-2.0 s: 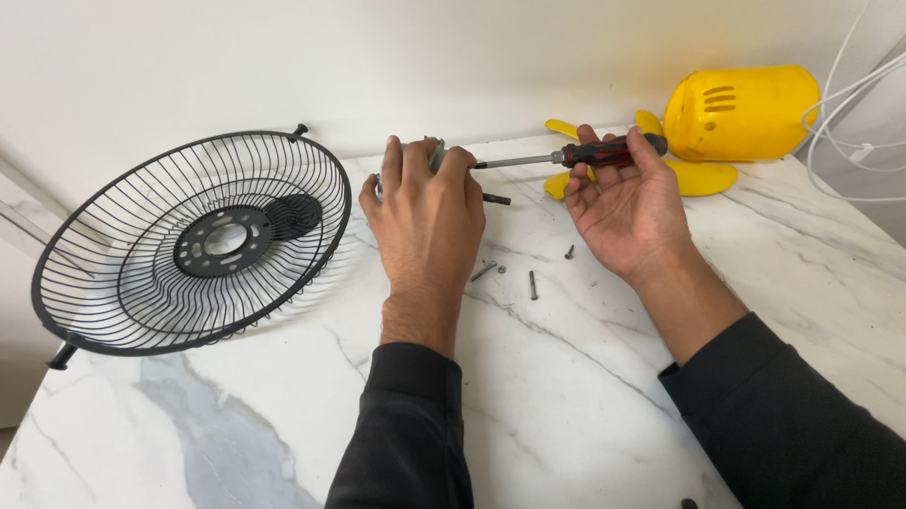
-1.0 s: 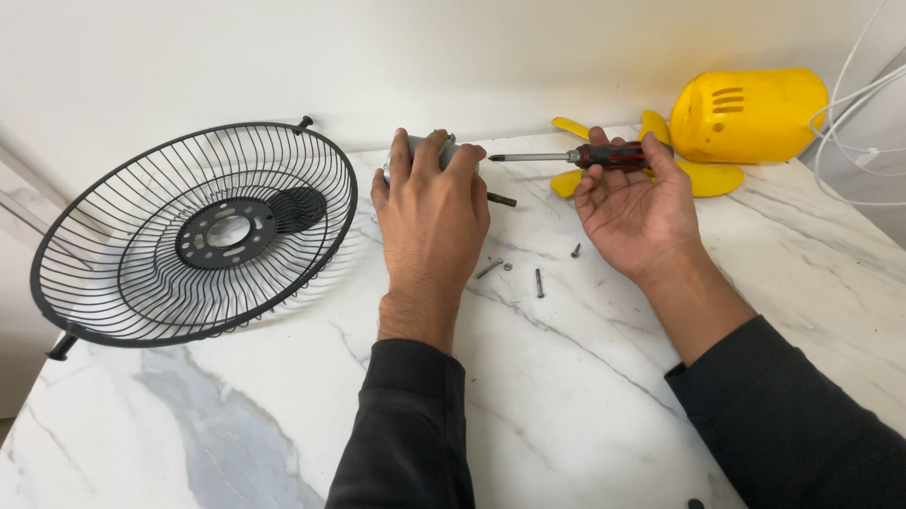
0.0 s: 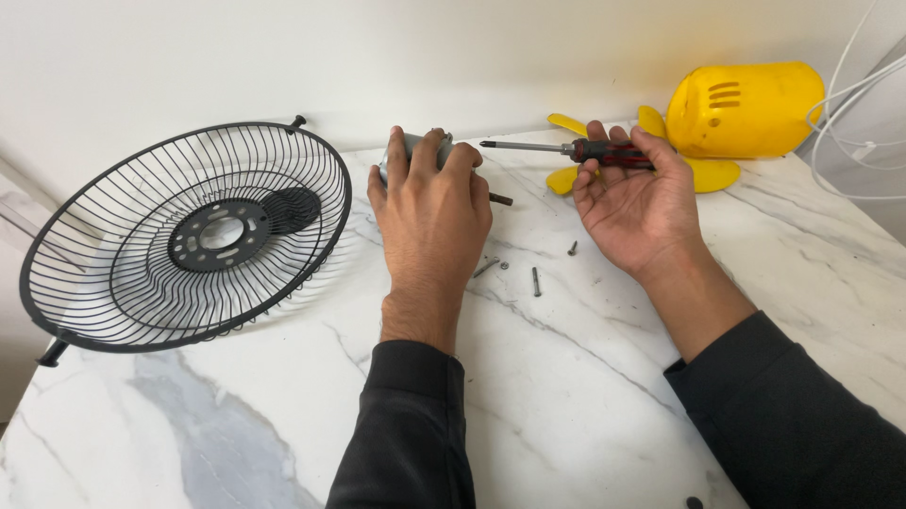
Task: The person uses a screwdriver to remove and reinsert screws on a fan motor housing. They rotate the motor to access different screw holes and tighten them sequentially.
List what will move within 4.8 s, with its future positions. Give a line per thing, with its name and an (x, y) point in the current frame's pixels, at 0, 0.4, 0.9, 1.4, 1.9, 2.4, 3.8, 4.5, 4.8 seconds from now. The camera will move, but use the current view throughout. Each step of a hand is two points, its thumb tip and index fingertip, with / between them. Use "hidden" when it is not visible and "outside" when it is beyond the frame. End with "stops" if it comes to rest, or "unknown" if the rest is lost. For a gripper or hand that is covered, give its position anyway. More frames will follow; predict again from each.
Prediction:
left hand: (466, 177)/(468, 163) (466, 172)/(468, 157) (463, 166)/(464, 157) (466, 173)/(468, 161) (467, 178)/(466, 146) (470, 179)/(473, 152) (461, 171)/(474, 124) (468, 175)/(470, 123) (469, 175)/(476, 132)

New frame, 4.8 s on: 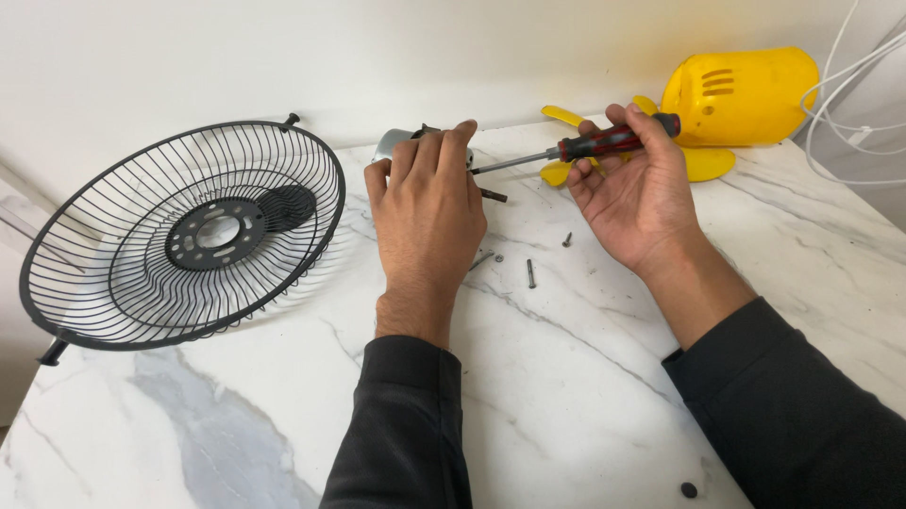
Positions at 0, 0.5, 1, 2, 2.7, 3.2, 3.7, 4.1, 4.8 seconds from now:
red and black screwdriver: (571, 148) (583, 154) (576, 153) (577, 153) (571, 127) (571, 130) (572, 146) stops
left hand: (461, 172)/(466, 129) (461, 177)/(465, 153) (461, 176)/(467, 154) (467, 184)/(471, 162) (462, 177)/(466, 155) (465, 172)/(464, 147) (463, 175)/(462, 150) (462, 174)/(466, 157) (464, 175)/(470, 161)
right hand: (632, 107)/(612, 116) (648, 112)/(623, 124) (642, 113)/(619, 122) (628, 116)/(612, 130) (637, 102)/(618, 101) (654, 100)/(631, 113) (648, 99)/(618, 109) (641, 96)/(619, 119) (649, 96)/(612, 116)

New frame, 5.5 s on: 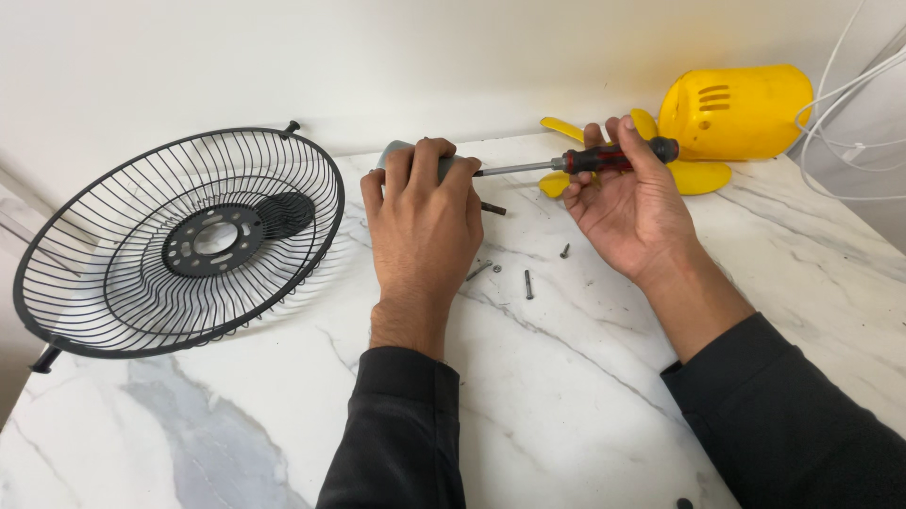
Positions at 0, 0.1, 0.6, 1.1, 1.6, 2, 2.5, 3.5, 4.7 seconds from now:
gray metal fan motor: (430, 171) (431, 170) (432, 171) (433, 170) (440, 178) (462, 179) (481, 184) (509, 198) (503, 202)
red and black screwdriver: (571, 161) (563, 166) (570, 160) (533, 168) (510, 187) (520, 205) (529, 207) hidden hidden
left hand: (463, 189)/(467, 169) (462, 188)/(469, 170) (465, 189)/(470, 173) (458, 185)/(462, 143) (469, 190)/(424, 144) (485, 175)/(434, 147) (464, 149)/(443, 153) (478, 168)/(481, 161) (474, 171)/(468, 177)
right hand: (624, 119)/(612, 128) (622, 123)/(605, 136) (636, 121)/(610, 134) (559, 167)/(574, 143) (527, 215)/(532, 187) (526, 227)/(536, 193) (502, 248)/(513, 139) (476, 241)/(512, 149) (471, 248)/(508, 158)

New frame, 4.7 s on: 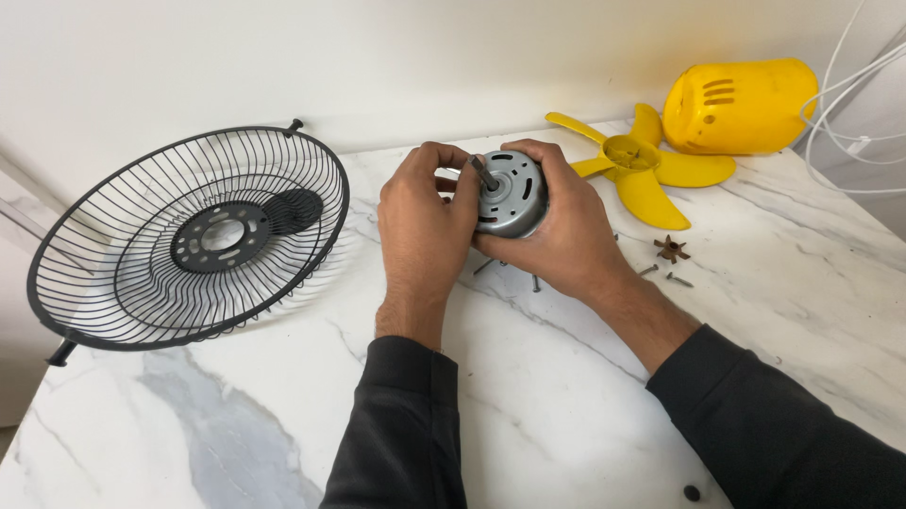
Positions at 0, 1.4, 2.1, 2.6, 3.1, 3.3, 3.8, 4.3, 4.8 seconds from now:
gray metal fan motor: (504, 195) (507, 203) (509, 210) (513, 212) (503, 209) (501, 205) (495, 199) (492, 197) (442, 174)
red and black screwdriver: hidden hidden hidden (557, 190) (553, 182) (540, 166) (537, 157) (541, 158) (562, 144)
left hand: (474, 165)/(468, 170) (470, 171)/(477, 156) (480, 167)/(485, 162) (484, 169)/(481, 166) (543, 224)/(478, 163) (528, 212)/(465, 166) (469, 169)/(451, 173) (535, 228)/(475, 162) (480, 191)/(415, 148)
right hand: (472, 242)/(508, 151) (473, 240)/(508, 151) (538, 198)/(540, 127) (550, 204)/(545, 177) (546, 195)/(548, 163) (566, 157)/(571, 137) (594, 140)/(622, 108) (611, 109)/(607, 109) (655, 101)/(625, 109)

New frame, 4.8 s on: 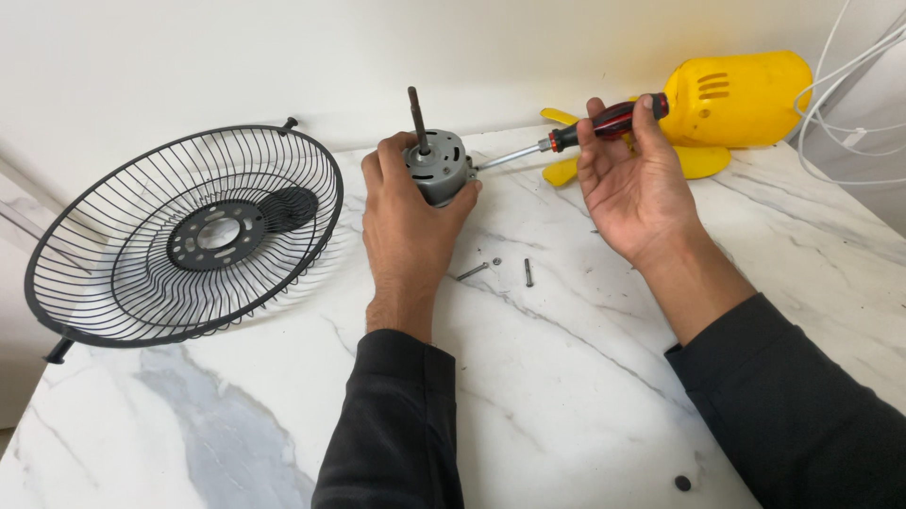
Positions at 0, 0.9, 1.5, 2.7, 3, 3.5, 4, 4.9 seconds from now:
red and black screwdriver: (559, 140) (579, 153) (557, 145) (554, 146) (555, 147) (556, 147) (559, 144) (566, 147)
left hand: (478, 186)/(413, 144) (447, 172)/(440, 162) (442, 170)/(443, 160) (450, 165)/(443, 162) (442, 173)/(442, 160) (448, 170)/(442, 167) (449, 167)/(441, 165) (458, 172)/(437, 153)
right hand: (651, 95)/(621, 104) (671, 98)/(617, 118) (620, 101)/(599, 116) (618, 106)/(599, 116) (620, 106)/(600, 117) (615, 106)/(596, 111) (623, 99)/(593, 109) (620, 101)/(591, 118)

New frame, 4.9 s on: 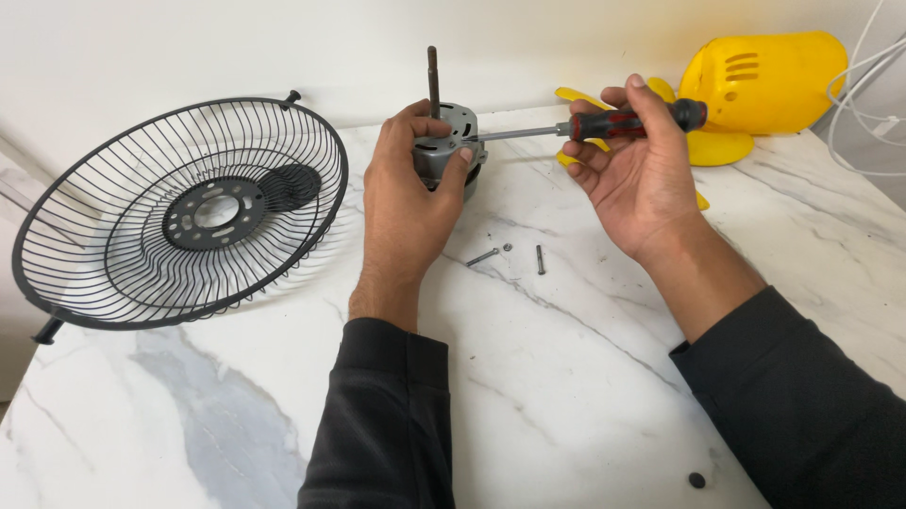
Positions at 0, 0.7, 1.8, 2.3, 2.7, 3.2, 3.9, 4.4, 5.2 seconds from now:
red and black screwdriver: (580, 127) (572, 130) (584, 106) (575, 72) (572, 63) (572, 63) (558, 53) (548, 43) (542, 42)
left hand: (466, 152)/(443, 132) (467, 155)/(450, 146) (472, 155)/(444, 125) (475, 155)/(407, 102) (490, 151)/(441, 119) (494, 157)/(445, 123) (491, 156)/(446, 118) (492, 156)/(442, 118) (495, 165)/(451, 125)
right hand: (640, 78)/(607, 97) (630, 82)/(600, 96) (606, 92)/(626, 61) (609, 39)/(624, 16) (602, 25)/outside (603, 27)/outside (576, 35)/outside (575, 9)/outside (568, 18)/outside

